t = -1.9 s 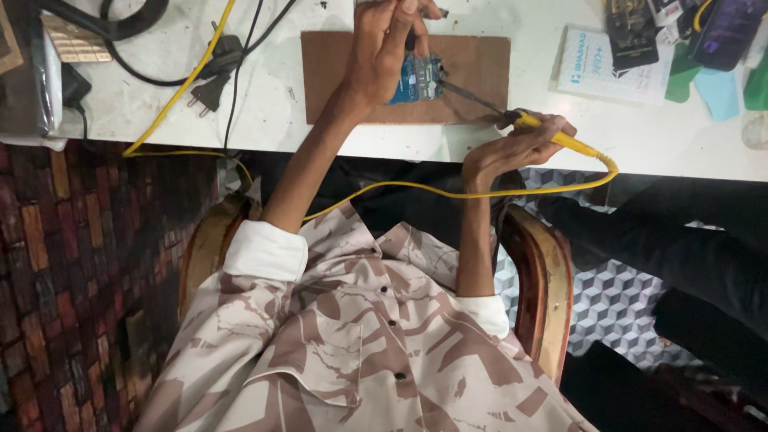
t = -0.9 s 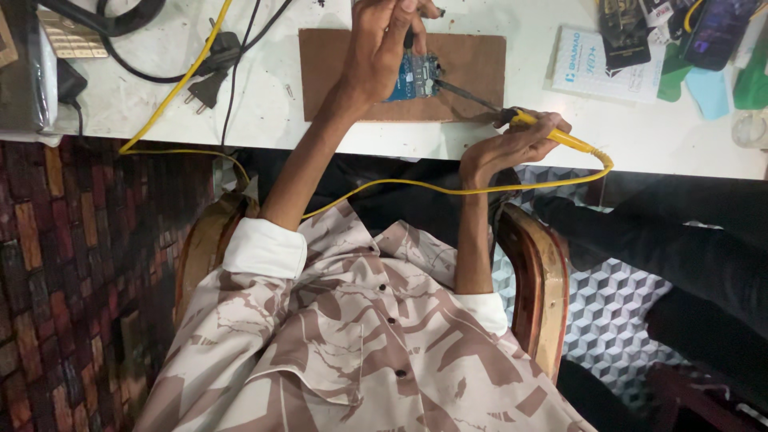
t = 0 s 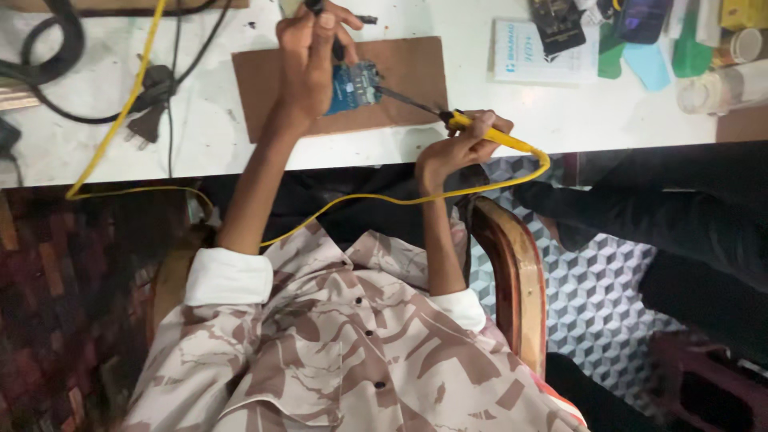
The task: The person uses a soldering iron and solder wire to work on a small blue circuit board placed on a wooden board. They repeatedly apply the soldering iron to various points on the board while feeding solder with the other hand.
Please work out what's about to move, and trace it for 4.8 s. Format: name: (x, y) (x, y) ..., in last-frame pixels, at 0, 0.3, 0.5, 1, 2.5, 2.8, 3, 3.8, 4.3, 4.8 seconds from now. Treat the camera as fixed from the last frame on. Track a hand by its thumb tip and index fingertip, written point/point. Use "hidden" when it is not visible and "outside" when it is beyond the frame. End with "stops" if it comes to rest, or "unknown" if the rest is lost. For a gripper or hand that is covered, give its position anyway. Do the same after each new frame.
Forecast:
yellow soldering iron: (470, 125) (471, 125) (472, 127) (476, 133) (482, 135) (488, 134) (496, 118) (655, 224) (698, 278) (523, 86)
black cylindrical hand tool: (317, 7) (335, 43) (329, 48) (332, 52) hidden (333, 53) (333, 51) (323, 26) (319, 22) (334, 27)
small blue circuit board: (354, 86) (353, 87) (346, 88) (350, 91) hidden (352, 87) (352, 87) (358, 95) (363, 96) (371, 93)
left hand: (325, 16)/(351, 29) (325, 16)/(351, 26) (317, 30)/(342, 37) (320, 33)/(342, 52) unknown
right hand: (490, 119)/(474, 123) (491, 121)/(475, 123) (492, 125)/(478, 122) (493, 132)/(486, 124) (503, 130)/(493, 130) (495, 132)/(503, 126) (514, 127)/(508, 120) (648, 358)/(654, 273) outside/(647, 348) (600, 93)/(535, 88)

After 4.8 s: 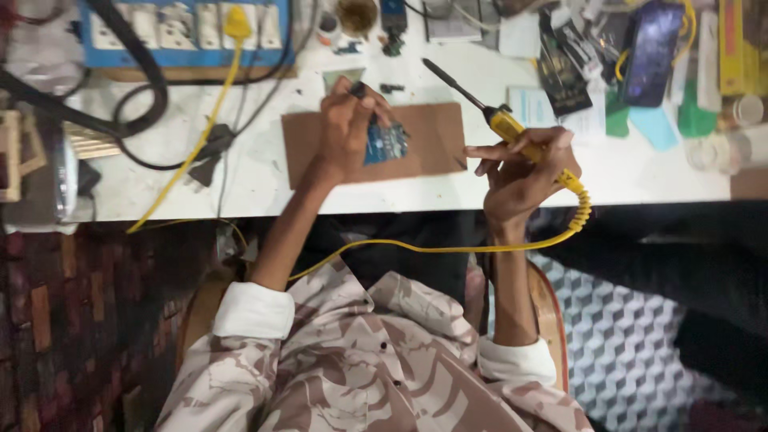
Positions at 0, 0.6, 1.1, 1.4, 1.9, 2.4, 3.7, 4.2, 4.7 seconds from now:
yellow soldering iron: (514, 134) (426, 46) (416, 53) (415, 53) (415, 52) (420, 56) (492, 161) stops
right hand: (577, 139)/(525, 137) (442, 43)/(428, 41) (423, 47)/(416, 51) (415, 49)/(411, 48) (419, 50)/(414, 45) (423, 50)/(418, 47) (539, 157)/(498, 160) (544, 155)/(510, 160) (537, 153)/(506, 163)

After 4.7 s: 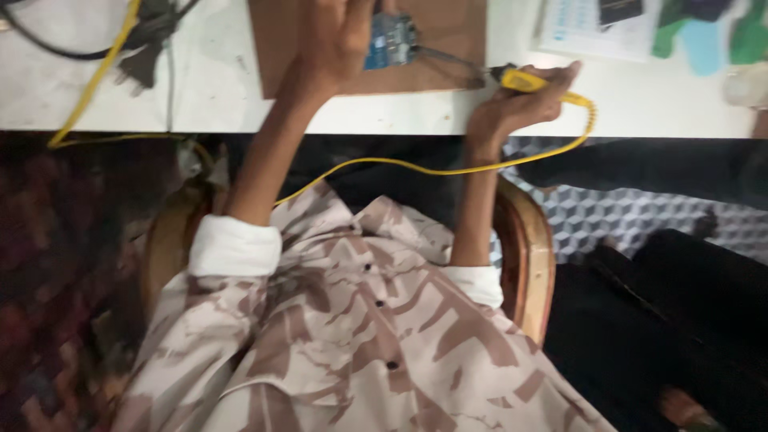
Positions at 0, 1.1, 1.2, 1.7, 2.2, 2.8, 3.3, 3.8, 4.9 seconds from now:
yellow soldering iron: (521, 80) (519, 78) (519, 78) (557, 40) (564, 32) (520, 48) (531, 9) (526, 26) (526, 27)
small blue circuit board: (390, 42) (383, 48) (381, 49) (384, 53) (387, 54) (379, 54) (380, 54) (388, 65) (403, 59)
left hand: outside/(381, 10) outside outside/(379, 2) outside/(380, 4) outside/(383, 7) outside/(378, 5) outside/(380, 6) outside/(393, 12) outside/(395, 3)
right hand: (576, 75)/(535, 84) (573, 81)/(526, 83) (575, 84)/(524, 78) (588, 64)/(541, 46) (600, 40)/(554, 43) (561, 39)/(526, 44) outside/(541, 5) (567, 21)/(534, 23) (564, 19)/(531, 19)

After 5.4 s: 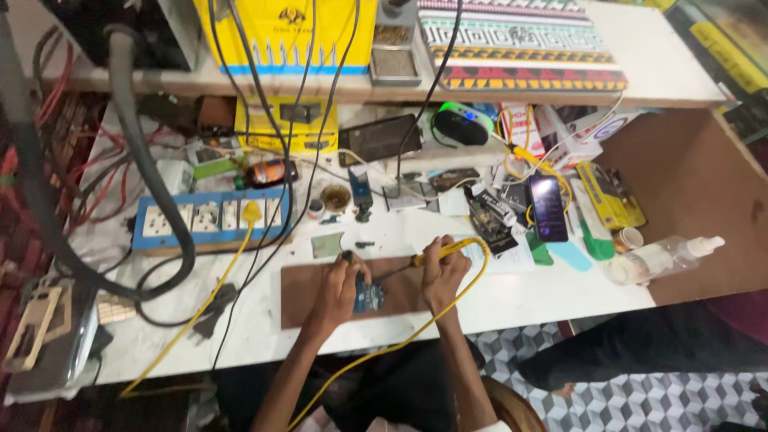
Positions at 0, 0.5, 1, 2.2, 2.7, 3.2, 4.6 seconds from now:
yellow soldering iron: (430, 256) (431, 267) (430, 265) (434, 270) (446, 270) (454, 269) (444, 245)
black cylindrical hand tool: (348, 257) (357, 268) (359, 265) (366, 270) (365, 263) (353, 251) (352, 243)
small blue circuit board: (368, 298) (375, 304) (373, 296) (378, 298) (375, 293) (369, 273) (378, 283)
left hand: (356, 262)/(362, 272) (362, 274)/(366, 286) (366, 273)/(367, 282) (371, 276)/(372, 278) (374, 274)/(367, 274) (363, 254)/(364, 261) (360, 259)/(363, 262)
right hand: (436, 238)/(430, 256) (431, 256)/(429, 264) (424, 264)/(428, 266) (427, 261)/(432, 266) (453, 261)/(451, 265) (467, 263)/(463, 271) (444, 241)/(442, 242)

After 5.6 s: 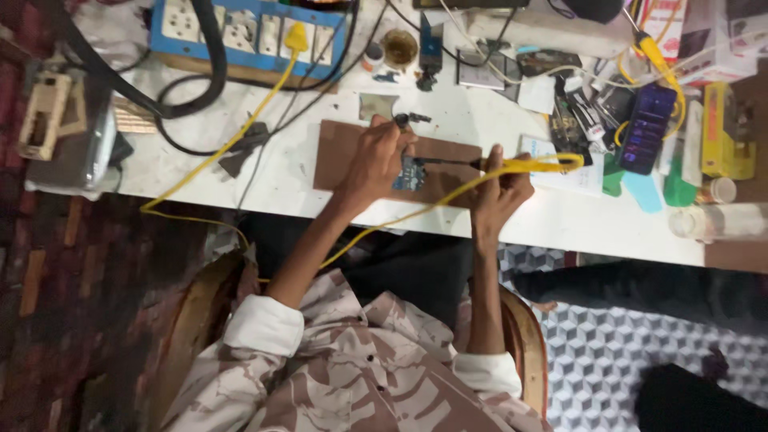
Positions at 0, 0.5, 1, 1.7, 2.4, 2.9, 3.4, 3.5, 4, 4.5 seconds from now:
yellow soldering iron: (497, 166) (509, 133) (459, 99) (457, 91) (449, 86) (450, 87) (455, 86) (454, 89) (457, 88) (461, 91)
left hand: (401, 140)/(406, 140) (402, 139)/(410, 137) (399, 141)/(408, 138) (402, 133)/(413, 124) (404, 133)/(416, 125) (402, 131)/(411, 128) (403, 133)/(412, 127) (402, 132)/(411, 124) (404, 133)/(412, 134) (406, 133)/(412, 135)
right hand: (499, 151)/(493, 166) (506, 121)/(504, 123) (442, 95)/(454, 89) (444, 88)/(454, 78) (439, 83)/(446, 76) (437, 85)/(446, 76) (442, 83)/(448, 74) (442, 84)/(448, 75) (444, 87)/(450, 77) (448, 90)/(454, 78)

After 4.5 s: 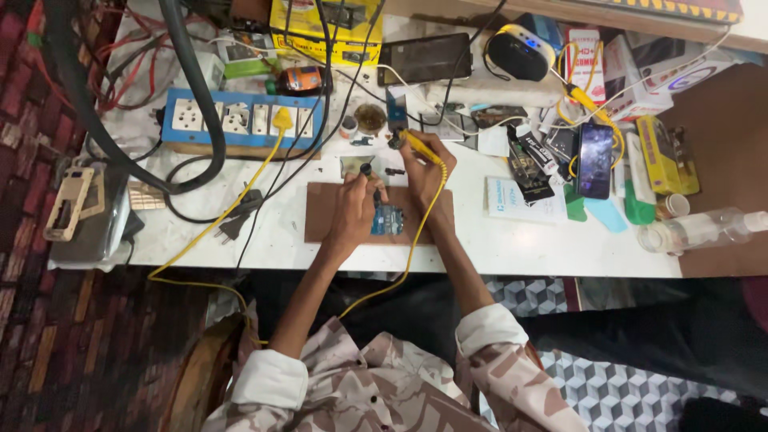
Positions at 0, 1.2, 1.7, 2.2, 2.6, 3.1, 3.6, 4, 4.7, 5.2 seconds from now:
yellow soldering iron: (415, 143) (473, 230) (469, 227) (471, 235) (467, 236) (466, 242) (468, 244) (474, 241) (471, 240) (462, 226)
right hand: (404, 143)/(409, 133) (491, 225)/(474, 228) (488, 221)/(469, 226) (492, 229)/(474, 232) (488, 231)/(469, 233) (487, 235)/(473, 240) (486, 233)/(473, 242) (499, 238)/(476, 239) (493, 236)/(477, 242) (470, 213)/(464, 226)

